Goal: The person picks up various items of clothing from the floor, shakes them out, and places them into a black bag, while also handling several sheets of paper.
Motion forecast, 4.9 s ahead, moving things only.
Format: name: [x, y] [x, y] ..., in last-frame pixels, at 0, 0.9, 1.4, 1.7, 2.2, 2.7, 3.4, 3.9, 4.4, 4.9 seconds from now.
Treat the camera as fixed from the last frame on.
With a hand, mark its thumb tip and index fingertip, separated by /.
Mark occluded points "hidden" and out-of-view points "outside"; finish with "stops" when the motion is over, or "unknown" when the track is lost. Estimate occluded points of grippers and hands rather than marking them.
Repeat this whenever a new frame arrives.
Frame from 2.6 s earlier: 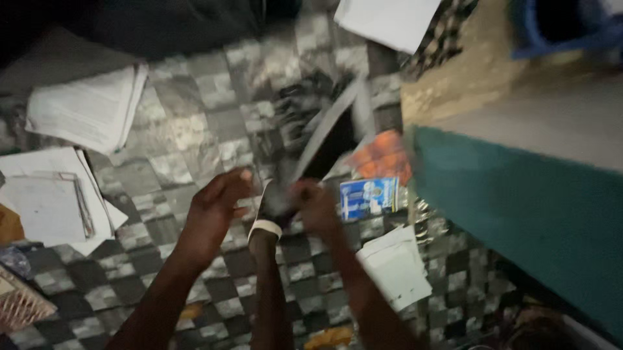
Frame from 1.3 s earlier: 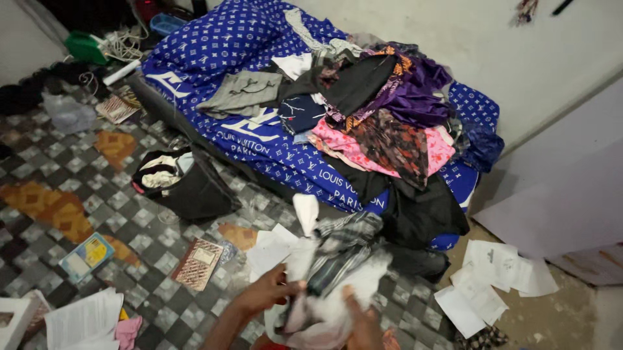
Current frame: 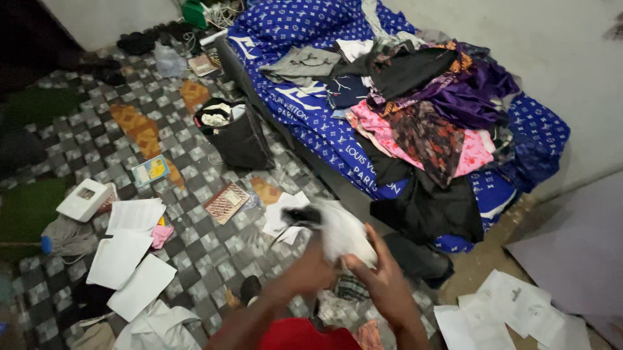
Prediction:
white shorts with black stripe: [341, 235] [350, 254] [338, 244] [320, 210] [307, 226] [306, 238] [270, 257] [218, 193] [174, 166] [200, 128]
left hand: [346, 261]/[346, 244] [307, 222]/[320, 212] [306, 188]/[316, 197] [317, 224]/[324, 222] [278, 193]/[287, 194] [256, 191]/[276, 184] [251, 228]/[261, 220] [181, 182]/[197, 169] [147, 147]/[155, 131] [173, 143]/[168, 135]
right hand: [351, 258]/[367, 230] [422, 242]/[409, 233] [409, 269]/[430, 251] [324, 234]/[346, 214] [342, 234]/[341, 221] [371, 211]/[367, 182] [323, 240]/[341, 218] [254, 197]/[268, 179] [213, 174]/[213, 149] [217, 113]/[222, 111]

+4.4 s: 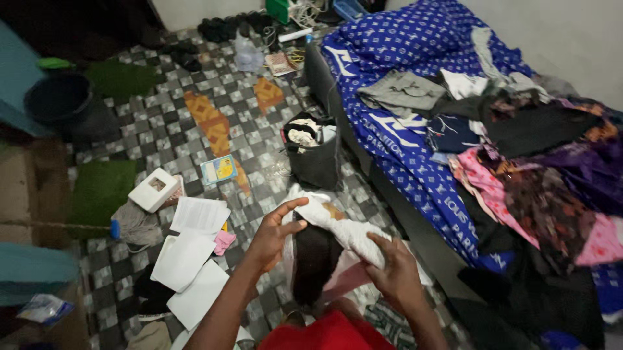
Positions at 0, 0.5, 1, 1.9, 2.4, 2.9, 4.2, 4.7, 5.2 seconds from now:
white shorts with black stripe: [326, 251] [350, 205] [329, 161] [286, 147] [307, 113] [333, 124] [304, 140] [302, 135] [301, 131]
black bag: [313, 151] [313, 151] [313, 151] [313, 151] [313, 151] [313, 151] [314, 150] [312, 142] [311, 132]
left hand: [304, 225]/[308, 200] [318, 211]/[310, 197] [294, 128]/[319, 132] [277, 144]/[287, 112] [304, 100]/[303, 103] [325, 100]/[333, 114] [301, 136]/[302, 137] [300, 134]/[300, 135] [306, 133]/[315, 129]
right hand: [369, 267]/[370, 235] [377, 187]/[381, 183] [363, 165]/[364, 157] [303, 147]/[306, 139] [320, 104]/[338, 104] [346, 106]/[340, 109] [300, 135]/[316, 134] [300, 148]/[306, 147] [304, 139]/[309, 135]

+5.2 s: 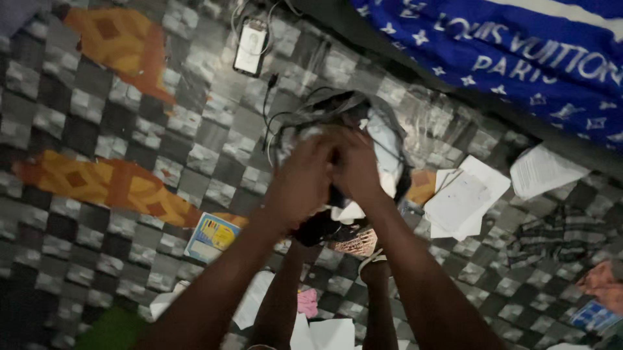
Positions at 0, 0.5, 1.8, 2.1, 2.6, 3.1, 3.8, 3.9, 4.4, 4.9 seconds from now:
white shorts with black stripe: [297, 144] [303, 128] stops
orange plaid boxers: [602, 284] [602, 284] [602, 284] [602, 284] [602, 284] [555, 289] [579, 244] [565, 261] outside outside
black bag: [341, 160] [314, 110] stops
left hand: [331, 170]/[336, 138] [412, 161]/[411, 128] outside outside outside outside outside outside outside unknown
right hand: [326, 162]/[323, 135] [434, 248]/[436, 236] outside outside outside outside/[622, 284] outside outside outside unknown

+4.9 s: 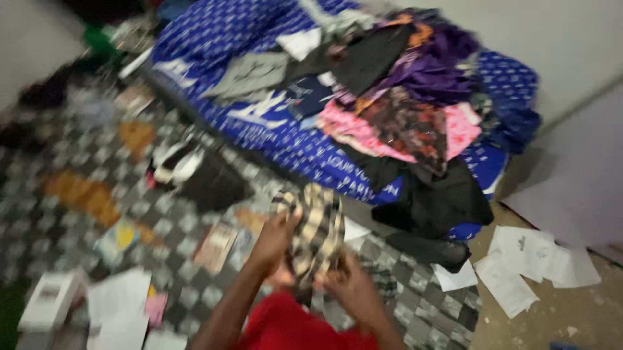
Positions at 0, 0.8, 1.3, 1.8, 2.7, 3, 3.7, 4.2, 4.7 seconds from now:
beige and black checked boxers: [313, 231] outside outside outside outside outside [81, 280] [32, 305] outside
orange plaid boxers: [284, 277] [249, 291] stops
left hand: [299, 213]/[299, 226] [265, 305]/[261, 278] [177, 279]/[187, 280] [82, 281]/[81, 270] [94, 230]/[115, 224] [162, 210]/[167, 207] [159, 244]/[153, 222] [25, 259]/[9, 231] outside
right hand: [324, 270]/[328, 254] [300, 348]/[307, 297] [306, 303]/[309, 276] [262, 241]/[251, 225] [227, 195]/[237, 192] [177, 231]/[175, 198] [221, 195]/[226, 187] [210, 237]/[208, 216] [191, 239]/[194, 220]

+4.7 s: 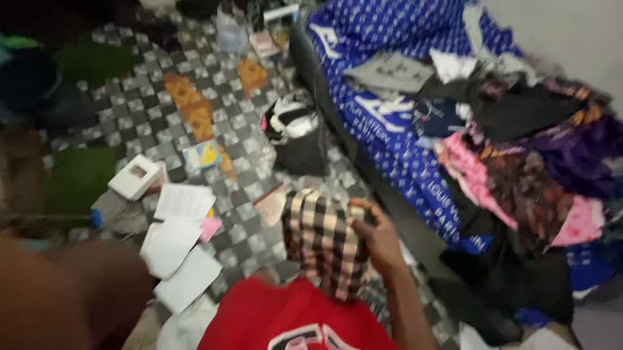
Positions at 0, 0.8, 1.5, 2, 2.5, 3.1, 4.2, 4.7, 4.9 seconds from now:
beige and black checked boxers: [326, 241] [267, 201] [270, 139] [292, 114] [262, 89] [289, 131] [302, 88] [310, 146] [311, 149]
left hand: [250, 158]/[241, 131] [248, 189]/[251, 194] [257, 123]/[230, 96] [268, 104]/[271, 97] [263, 67]/[278, 80] [264, 96]/[279, 96] [300, 94]/[299, 73] [301, 155]/[310, 148] [302, 157]/[312, 153]
right hand: [349, 225]/[350, 209] [290, 197]/[315, 165] [293, 155]/[299, 129] [313, 126]/[320, 119] [278, 99]/[305, 103] [292, 129]/[303, 141] [311, 135]/[310, 138] [307, 160]/[315, 165] [316, 159]/[316, 162]

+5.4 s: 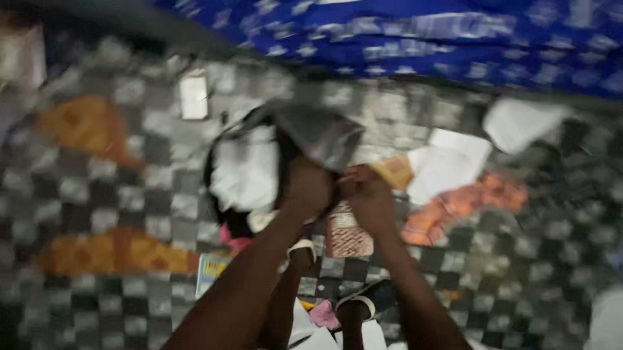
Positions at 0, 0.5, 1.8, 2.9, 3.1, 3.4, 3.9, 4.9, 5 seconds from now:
beige and black checked boxers: [312, 180] [329, 208] [329, 208] [329, 208] [329, 208] [329, 208] [329, 208] hidden hidden
orange plaid boxers: [462, 206] [477, 207] outside outside outside outside outside outside outside
black bag: [287, 163] [316, 210] stops
left hand: [325, 180]/[321, 168] [471, 222]/[461, 196] outside unknown
right hand: [348, 174]/[345, 171] [431, 252]/[431, 242] outside outside outside unknown

